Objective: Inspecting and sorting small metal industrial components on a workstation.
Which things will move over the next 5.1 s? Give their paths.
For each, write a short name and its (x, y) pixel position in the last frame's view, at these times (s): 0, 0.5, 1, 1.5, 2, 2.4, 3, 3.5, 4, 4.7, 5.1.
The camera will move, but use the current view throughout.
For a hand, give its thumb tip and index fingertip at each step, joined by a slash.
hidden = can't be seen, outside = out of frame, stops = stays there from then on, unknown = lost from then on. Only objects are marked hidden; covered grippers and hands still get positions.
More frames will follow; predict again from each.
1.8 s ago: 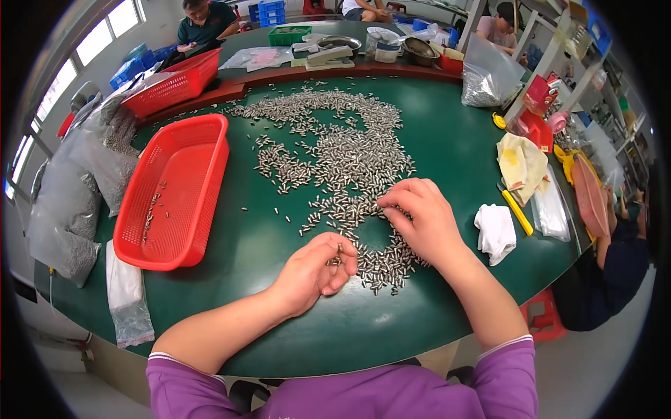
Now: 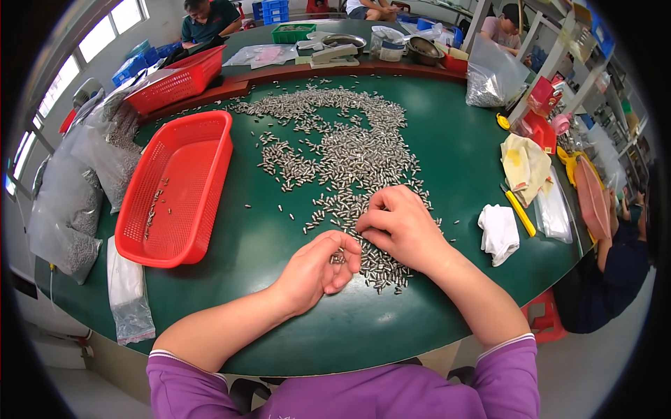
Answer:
left hand: (337, 234)/(355, 248) (353, 243)/(360, 248) (353, 249)/(357, 250) (348, 244)/(360, 251) (343, 237)/(360, 249) (350, 244)/(357, 248) stops
right hand: (369, 235)/(366, 227) (373, 243)/(372, 236) (365, 251)/(358, 228) (395, 206)/(390, 195) (393, 220)/(394, 214) (371, 243)/(369, 235) (365, 252)/(355, 221) (395, 206)/(389, 189) (393, 213)/(394, 209) (377, 237)/(380, 230) (365, 252)/(357, 230)

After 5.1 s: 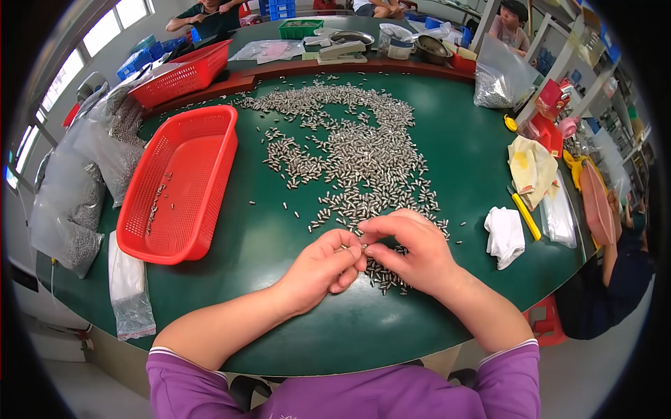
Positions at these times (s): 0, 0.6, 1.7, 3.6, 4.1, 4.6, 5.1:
right hand: (371, 252)/(364, 229) (399, 209)/(396, 193) (374, 252)/(371, 244) unknown

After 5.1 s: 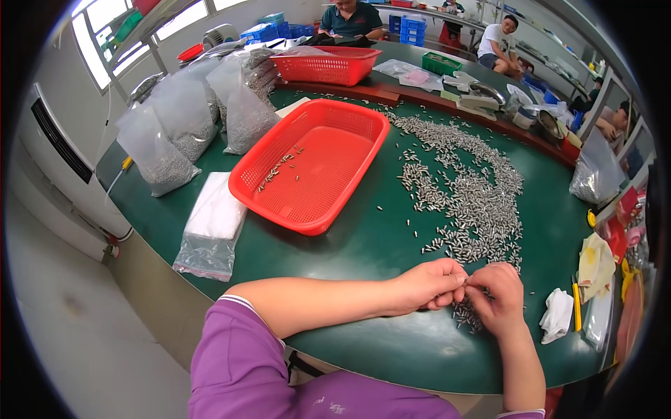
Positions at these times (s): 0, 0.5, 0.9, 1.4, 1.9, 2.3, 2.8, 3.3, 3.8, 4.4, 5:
right hand: (469, 287)/(473, 282) (466, 290)/(470, 283) (473, 282)/(478, 278) (473, 270)/(475, 264) (461, 283)/(466, 276) (462, 284)/(462, 275) (492, 261)/(493, 252) (469, 270)/(474, 263) (471, 269)/(478, 261) (461, 285)/(460, 276) (486, 265)/(487, 254)

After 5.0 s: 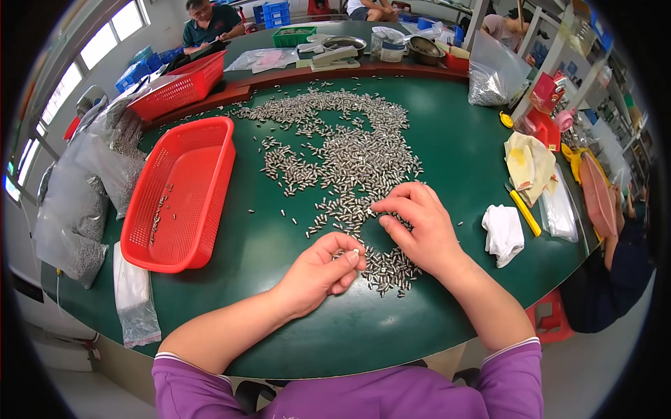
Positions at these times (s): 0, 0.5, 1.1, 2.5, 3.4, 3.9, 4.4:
handful of small metal pins: (339, 255) (342, 269) (341, 273) (341, 251) (340, 257) (337, 255) (341, 269)
right hand: (387, 219)/(381, 208) (386, 222)/(382, 213) (368, 245)/(368, 238) (395, 216)/(396, 210) (368, 247)/(361, 239) (390, 209)/(384, 202) (388, 219)/(383, 211)

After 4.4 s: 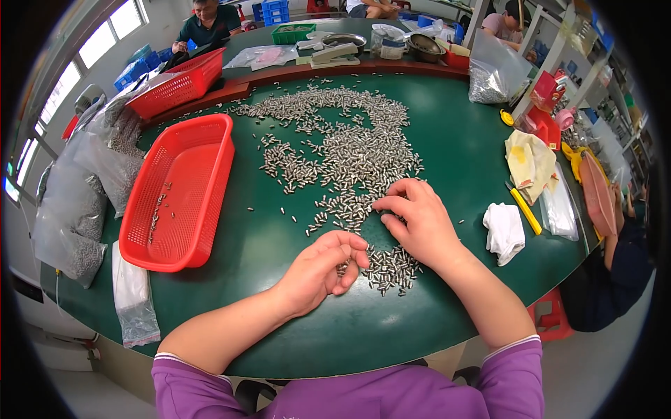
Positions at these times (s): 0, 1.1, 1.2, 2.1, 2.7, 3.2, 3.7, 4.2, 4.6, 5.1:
small silver metal pin: hidden (367, 234) (366, 239) (355, 247) hidden hidden hidden hidden hidden hidden
small silver metal pin: hidden hidden hidden hidden hidden (365, 239) (360, 252) (354, 247) hidden hidden
right hand: (389, 217)/(383, 209) (375, 238)/(376, 228) (372, 242)/(374, 231) (389, 210)/(385, 202) (381, 224)/(380, 217) (369, 238)/(372, 231) (366, 251)/(363, 244) (389, 209)/(385, 202) (386, 218)/(385, 210) (368, 246)/(373, 240)

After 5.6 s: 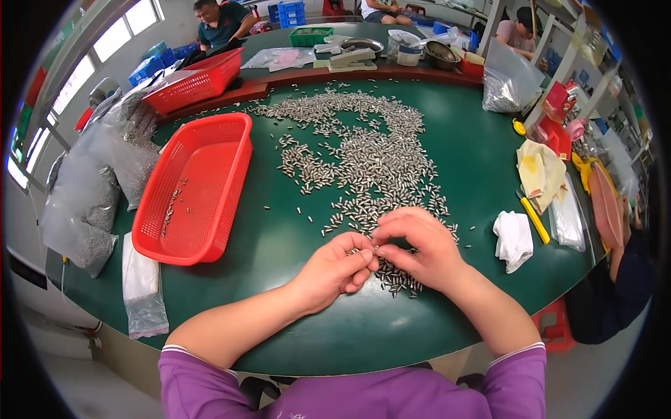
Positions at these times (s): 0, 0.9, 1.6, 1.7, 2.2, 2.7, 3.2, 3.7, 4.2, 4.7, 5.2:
handful of small metal pins: (352, 252) (354, 272) (357, 262) (358, 263) (354, 270) (355, 272) (355, 266) (356, 261) (356, 264) (356, 253) (355, 272)
left hand: (369, 252)/(372, 250) (366, 248)/(375, 249) (357, 238)/(374, 250) (358, 238)/(375, 251) (366, 247)/(374, 250) (368, 249)/(371, 248) (368, 248)/(373, 249) (355, 237)/(373, 247) (360, 240)/(373, 247) (369, 251)/(372, 249) (369, 248)/(376, 251)
right hand: (379, 252)/(380, 236) (410, 213)/(405, 196) (404, 218)/(407, 212) (403, 221)/(406, 215) (384, 250)/(383, 241) (381, 251)/(380, 230) (394, 233)/(390, 211) (394, 231)/(387, 221) (392, 236)/(393, 228) (381, 251)/(382, 243) (398, 224)/(394, 216)

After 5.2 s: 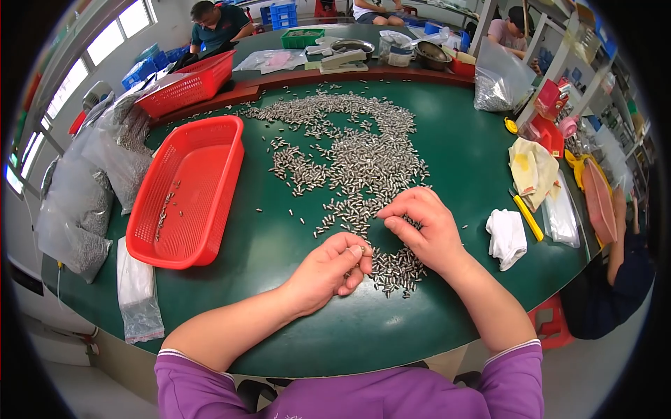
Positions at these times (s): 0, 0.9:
handful of small metal pins: (347, 272) (347, 252)
right hand: (389, 223)/(385, 215) (373, 249)/(373, 240)

